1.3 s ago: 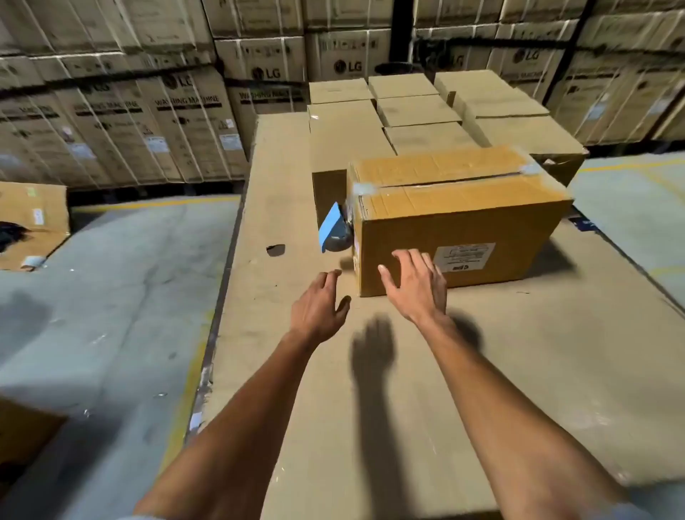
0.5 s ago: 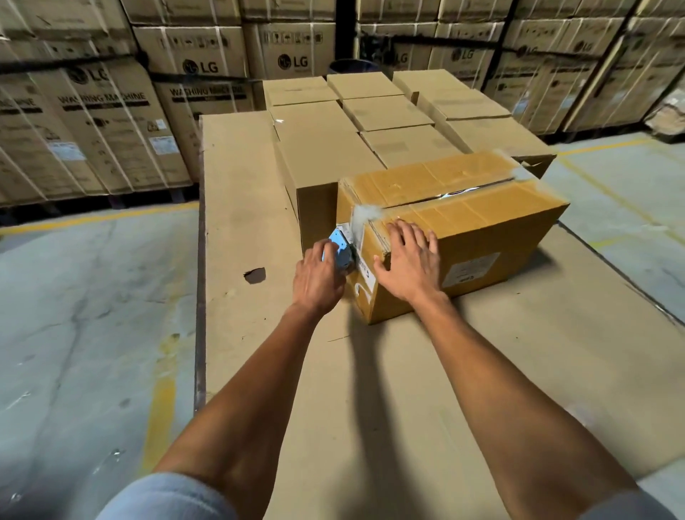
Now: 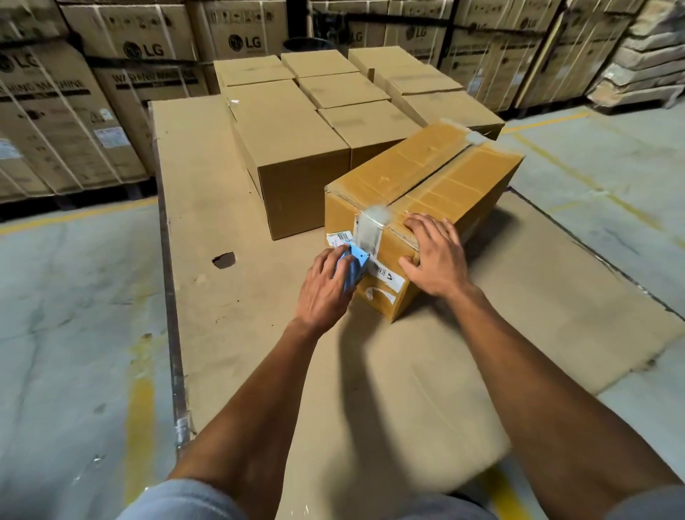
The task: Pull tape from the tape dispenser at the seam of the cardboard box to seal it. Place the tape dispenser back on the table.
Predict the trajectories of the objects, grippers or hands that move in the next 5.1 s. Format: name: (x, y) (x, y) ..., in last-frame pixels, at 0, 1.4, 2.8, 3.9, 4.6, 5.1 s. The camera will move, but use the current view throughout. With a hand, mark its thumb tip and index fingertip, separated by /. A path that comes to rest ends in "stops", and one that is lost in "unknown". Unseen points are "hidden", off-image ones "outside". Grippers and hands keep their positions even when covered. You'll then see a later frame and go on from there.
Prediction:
blue tape dispenser with tape roll: (352, 265) (352, 252) (352, 253) (341, 276) (318, 306) (307, 297)
left hand: (354, 287)/(348, 260) (351, 279)/(361, 246) (352, 276)/(362, 245) (343, 290)/(346, 259) (310, 287)/(317, 275) (320, 302)/(305, 274)
right hand: (403, 254)/(408, 222) (371, 246)/(374, 201) (370, 246)/(367, 204) (367, 253)/(371, 199) (311, 278)/(322, 268) (306, 284)/(314, 291)

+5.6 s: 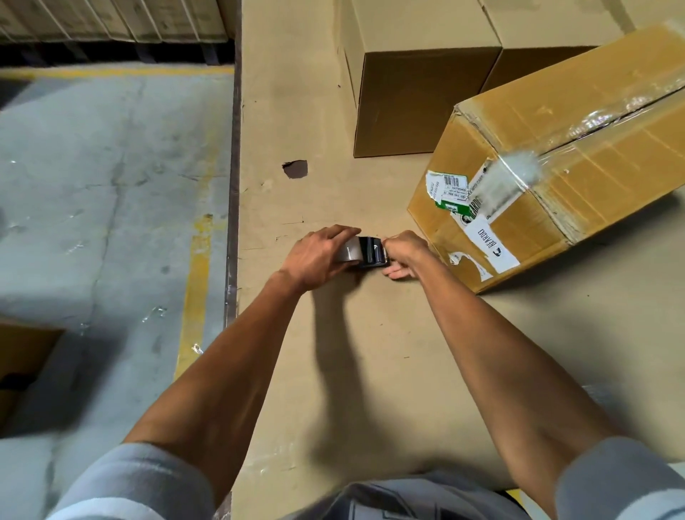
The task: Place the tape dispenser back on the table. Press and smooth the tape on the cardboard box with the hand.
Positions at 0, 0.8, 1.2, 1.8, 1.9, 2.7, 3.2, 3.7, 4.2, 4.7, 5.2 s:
blue tape dispenser with tape roll: (360, 252) (340, 248) stops
left hand: (353, 261)/(355, 227) (453, 229)/(443, 188) (527, 226)/(498, 183) (508, 220)/(479, 190) (501, 227)/(472, 196) (520, 227)/(488, 193) (515, 241)/(494, 204) (497, 245)/(485, 211) (498, 239)/(489, 208) (509, 226)/(494, 188) (512, 218)/(494, 177)
right hand: (380, 239)/(385, 248) (466, 168)/(454, 144) (529, 193)/(519, 153) (528, 187)/(525, 148) (530, 186)/(531, 146) (539, 189)/(528, 154) (553, 189)/(534, 164) (571, 179)/(546, 172) (572, 177)/(546, 172) (559, 178)/(530, 163) (540, 186)/(524, 150)

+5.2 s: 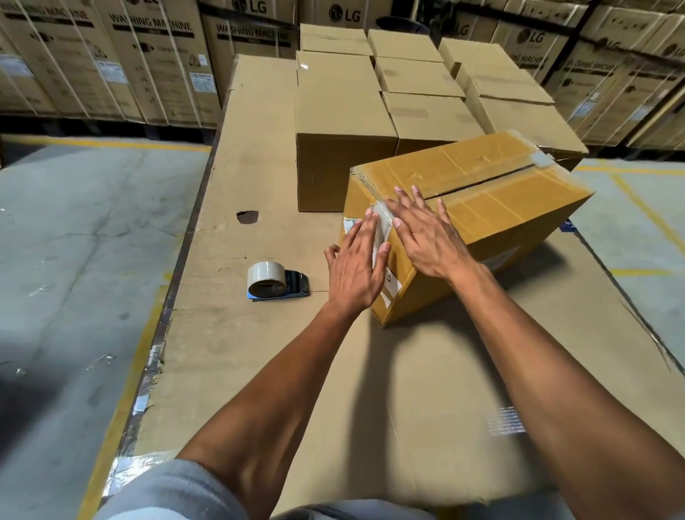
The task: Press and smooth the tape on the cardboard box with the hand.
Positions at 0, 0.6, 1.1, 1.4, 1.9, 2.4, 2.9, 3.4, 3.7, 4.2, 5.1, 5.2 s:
left hand: (385, 244)/(374, 215) (386, 232)/(374, 207) (383, 238)/(374, 209) (375, 249)/(369, 214) (382, 251)/(375, 215) (385, 258)/(380, 219) (393, 265)/(388, 220) (390, 244)/(379, 210) (380, 253)/(368, 225) (384, 254)/(370, 232) (435, 261)/(427, 227) (423, 258)/(421, 225)
right hand: (397, 219)/(390, 196) (390, 222)/(386, 195) (392, 222)/(390, 197) (388, 223)/(388, 192) (398, 223)/(393, 203) (403, 225)/(400, 206) (407, 224)/(399, 207) (401, 224)/(392, 199) (396, 221)/(396, 192) (397, 214)/(396, 193) (454, 209)/(458, 203) (452, 212)/(457, 203)

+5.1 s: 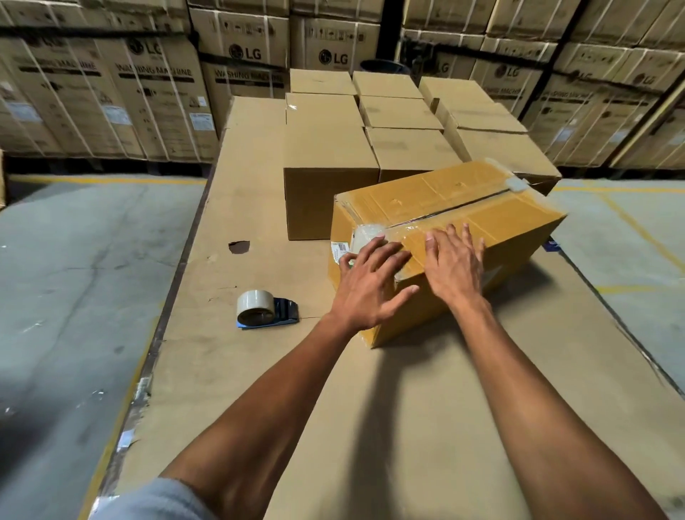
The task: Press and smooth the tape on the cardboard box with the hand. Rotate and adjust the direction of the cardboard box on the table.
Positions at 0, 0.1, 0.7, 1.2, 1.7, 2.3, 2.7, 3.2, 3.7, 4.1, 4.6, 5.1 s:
orange-brown cardboard box with labels: (442, 242) (441, 243) (426, 238) (417, 232) (427, 230) stops
left hand: (413, 285)/(405, 253) (402, 283)/(399, 251) (358, 252)/(351, 222) (339, 246)/(338, 211) (281, 294)/(270, 256) (271, 310)/(263, 283) (271, 307)/(264, 286) (273, 304)/(271, 289) (260, 300)/(262, 290) (278, 301)/(264, 295) (274, 298)/(257, 281) (266, 291)/(247, 280)
right hand: (430, 234)/(435, 229) (428, 237)/(435, 229) (409, 251)/(430, 216) (397, 244)/(416, 211) (327, 286)/(325, 269) (292, 305)/(297, 310) (292, 307)/(296, 313) (293, 311)/(290, 307) (295, 314)/(296, 313) (302, 310)/(295, 308) (303, 313)/(302, 309) (307, 316)/(303, 306)

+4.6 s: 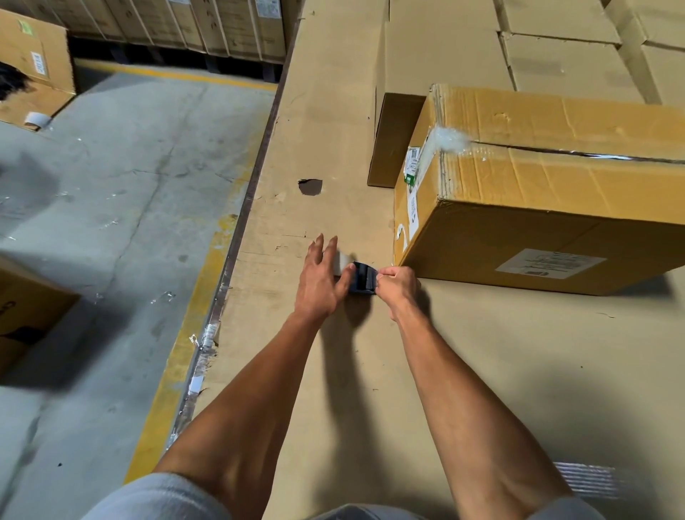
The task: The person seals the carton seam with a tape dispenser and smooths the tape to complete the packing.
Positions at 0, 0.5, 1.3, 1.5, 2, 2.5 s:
right hand: (378, 281)/(376, 275) (378, 282)/(375, 270) (388, 283)/(379, 274) (390, 285)/(383, 276) (389, 289)/(384, 277) (394, 287)/(394, 278)

